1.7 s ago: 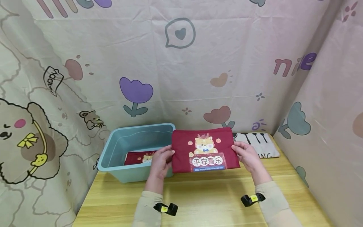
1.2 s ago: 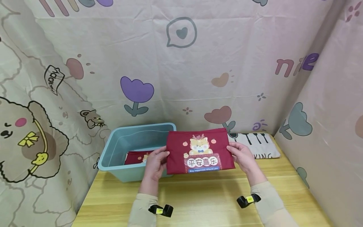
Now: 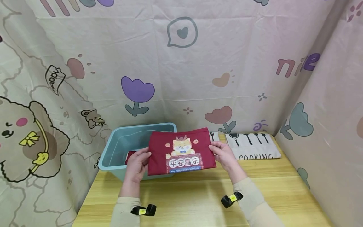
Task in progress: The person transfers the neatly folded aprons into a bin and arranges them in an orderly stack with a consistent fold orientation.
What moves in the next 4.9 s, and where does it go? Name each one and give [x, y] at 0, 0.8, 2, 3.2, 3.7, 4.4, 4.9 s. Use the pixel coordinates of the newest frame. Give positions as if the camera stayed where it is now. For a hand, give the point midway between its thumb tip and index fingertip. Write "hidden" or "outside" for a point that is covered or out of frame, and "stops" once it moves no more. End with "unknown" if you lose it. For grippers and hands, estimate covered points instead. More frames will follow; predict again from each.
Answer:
folded red apron with cartoon print: [181, 152] [171, 151] [159, 147] [149, 140] [145, 140] [144, 141] [143, 142]
left hand: [146, 149] [136, 150] [123, 147] [114, 140] [112, 139] [113, 140] [110, 141]
right hand: [206, 147] [196, 145] [184, 140] [173, 134] [170, 134] [167, 135] [165, 135]

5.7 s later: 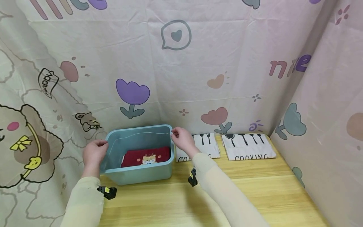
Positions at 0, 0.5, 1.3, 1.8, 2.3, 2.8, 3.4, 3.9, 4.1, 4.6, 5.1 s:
left hand: [100, 144] [104, 146] [112, 145] [121, 147] [133, 151] [145, 156] [157, 156] [164, 155] [166, 155] [170, 154] [180, 154]
right hand: [168, 134] [169, 136] [179, 139] [184, 142] [191, 148] [198, 153] [202, 156] [203, 157] [203, 158] [204, 161] [207, 163]

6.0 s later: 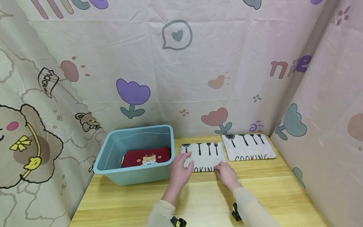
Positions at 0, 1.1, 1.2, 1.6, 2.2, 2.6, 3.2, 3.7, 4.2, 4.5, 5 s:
folded white apron with COOKING utensil print: [203, 157] [207, 167] [207, 168] [208, 171] stops
left hand: [189, 158] [184, 163] [183, 164] [183, 165] [180, 168] [179, 169] [178, 169] [179, 168] stops
right hand: [213, 172] [219, 183] [220, 184] [221, 187] [223, 176] [229, 170] [232, 168] [230, 168] stops

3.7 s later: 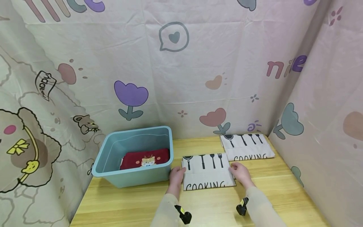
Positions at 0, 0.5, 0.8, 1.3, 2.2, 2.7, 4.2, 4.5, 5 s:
folded white apron with COOKING utensil print: [208, 172] [208, 172] [208, 172] [208, 172] [209, 172] [210, 172] [212, 167] [215, 163] [219, 160]
left hand: [178, 169] [180, 169] [181, 169] [181, 168] [181, 168] [182, 170] [182, 163] [184, 160] [187, 155]
right hand: [229, 168] [228, 170] [228, 170] [227, 169] [228, 169] [229, 168] [233, 162] [236, 159] [242, 154]

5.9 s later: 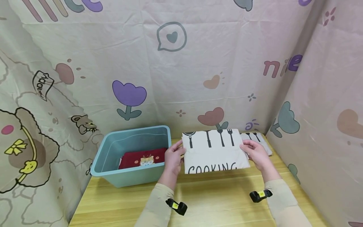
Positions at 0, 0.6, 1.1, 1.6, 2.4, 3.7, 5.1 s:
folded white apron with COOKING utensil print: [214, 151] [206, 149] [198, 149] [188, 149] [176, 148] [157, 148] [142, 144]
left hand: [181, 145] [171, 143] [163, 143] [153, 142] [141, 143] [123, 142] [107, 138]
right hand: [239, 145] [231, 144] [223, 144] [213, 143] [201, 142] [182, 140] [167, 135]

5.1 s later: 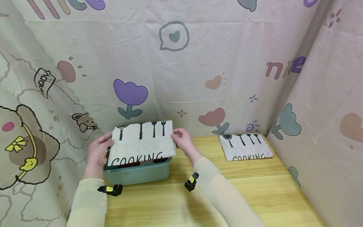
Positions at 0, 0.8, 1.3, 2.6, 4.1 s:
folded white apron with COOKING utensil print: [142, 143] [135, 145] [133, 146] [140, 158] [140, 158]
left hand: [107, 136] [102, 139] [99, 140] [98, 146] [112, 149]
right hand: [167, 135] [160, 136] [158, 137] [169, 134] [189, 146]

